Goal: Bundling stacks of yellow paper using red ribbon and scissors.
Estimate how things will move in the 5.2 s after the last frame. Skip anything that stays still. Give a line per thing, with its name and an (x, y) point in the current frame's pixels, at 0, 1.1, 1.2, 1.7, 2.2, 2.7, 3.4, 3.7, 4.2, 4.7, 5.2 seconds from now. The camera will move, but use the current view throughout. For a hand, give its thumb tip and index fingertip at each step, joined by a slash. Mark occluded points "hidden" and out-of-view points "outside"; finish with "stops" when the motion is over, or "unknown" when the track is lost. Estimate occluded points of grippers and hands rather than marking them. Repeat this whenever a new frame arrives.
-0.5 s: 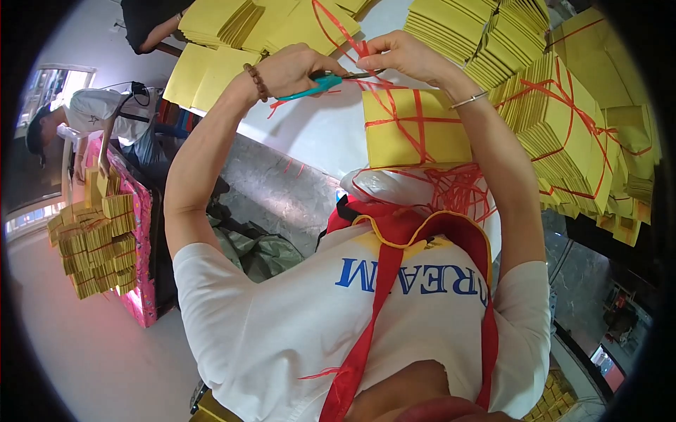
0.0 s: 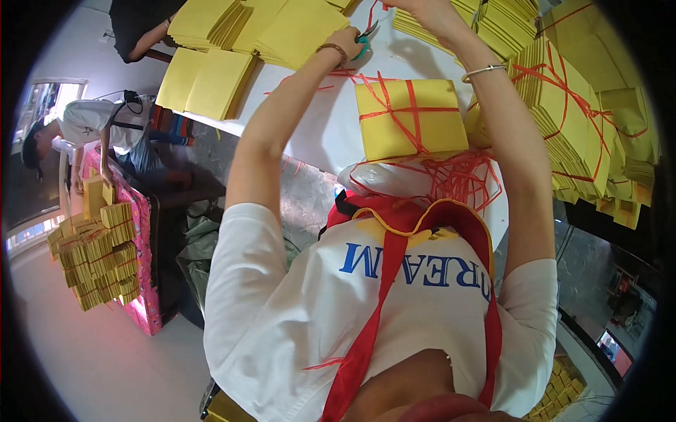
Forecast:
teal-handled scissors: (362, 40) (383, 48) stops
ribbon-tied yellow paper bundle: (411, 119) (411, 119) (411, 119) (418, 108) (410, 98) (407, 97) (408, 97) (408, 97) (408, 95) (411, 95) (411, 83)
short red ribbon offcut: (372, 13) (401, 33) stops
long red ribbon strand: hidden hidden hidden hidden (357, 124) (357, 124) (357, 124) (332, 150) (339, 160) stops
left hand: (368, 46)/(363, 38) (312, 90)/(313, 84) (319, 86)/(317, 79) (355, 69)/(388, 77) (347, 73)/(356, 75) (375, 71)/(358, 57) (355, 131)/(358, 104) (328, 138)/(332, 119) (398, 147)/(392, 137) (390, 133)/(386, 131) (367, 44)/(374, 39)
right hand: outside/(386, 4) (463, 90)/(455, 74) (483, 119)/(472, 100) (481, 105)/(451, 101) (460, 116)/(458, 106) (441, 108)/(456, 91) (442, 168)/(455, 145) (439, 162)/(454, 136) (424, 133)/(432, 104) (428, 128)/(430, 105) (463, 89)/(432, 80)

